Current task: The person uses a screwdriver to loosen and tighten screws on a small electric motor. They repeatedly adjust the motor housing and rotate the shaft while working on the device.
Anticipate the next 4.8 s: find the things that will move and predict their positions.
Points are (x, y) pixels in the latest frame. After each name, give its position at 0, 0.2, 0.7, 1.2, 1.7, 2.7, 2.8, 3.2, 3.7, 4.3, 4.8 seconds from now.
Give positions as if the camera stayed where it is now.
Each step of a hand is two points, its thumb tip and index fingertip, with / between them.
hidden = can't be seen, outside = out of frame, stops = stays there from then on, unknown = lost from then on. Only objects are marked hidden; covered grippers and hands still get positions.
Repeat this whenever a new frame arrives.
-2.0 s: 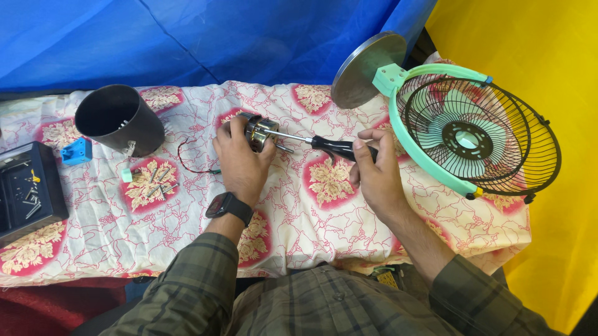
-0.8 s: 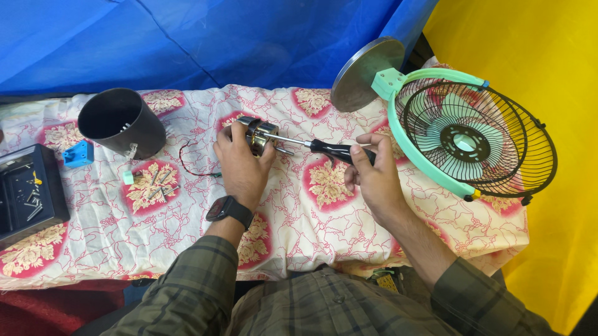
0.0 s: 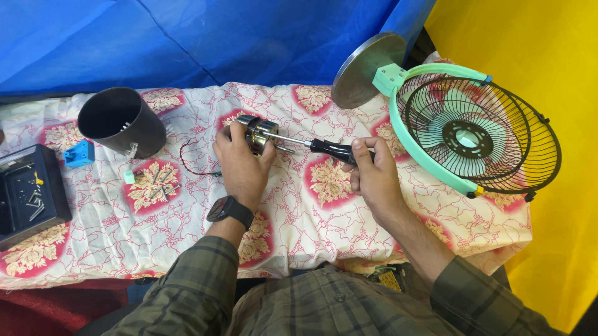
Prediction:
right hand: (357, 144)/(355, 149) (355, 149)/(358, 144) (352, 145)/(359, 136) (349, 147)/(355, 141) (354, 141)/(351, 145) (352, 145)/(349, 153) (350, 154)/(352, 148) (351, 151)/(349, 150) (347, 156)/(350, 150) (354, 151)/(354, 153) (354, 143)/(345, 149)

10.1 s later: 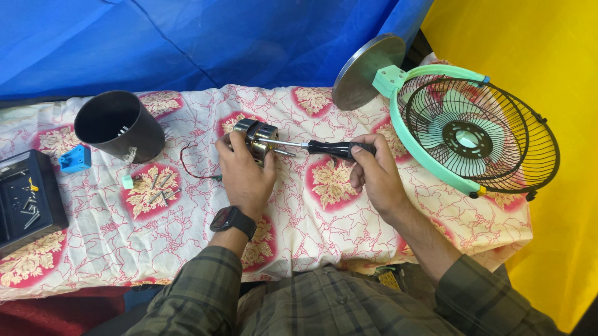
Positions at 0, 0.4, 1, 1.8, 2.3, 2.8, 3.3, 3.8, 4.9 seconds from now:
right hand: (358, 149)/(355, 147) (355, 148)/(349, 152) (353, 150)/(353, 140) (355, 150)/(354, 147) (349, 150)/(356, 143) (353, 144)/(352, 144) (355, 143)/(353, 148) (363, 138)/(355, 149) (356, 154)/(353, 148)

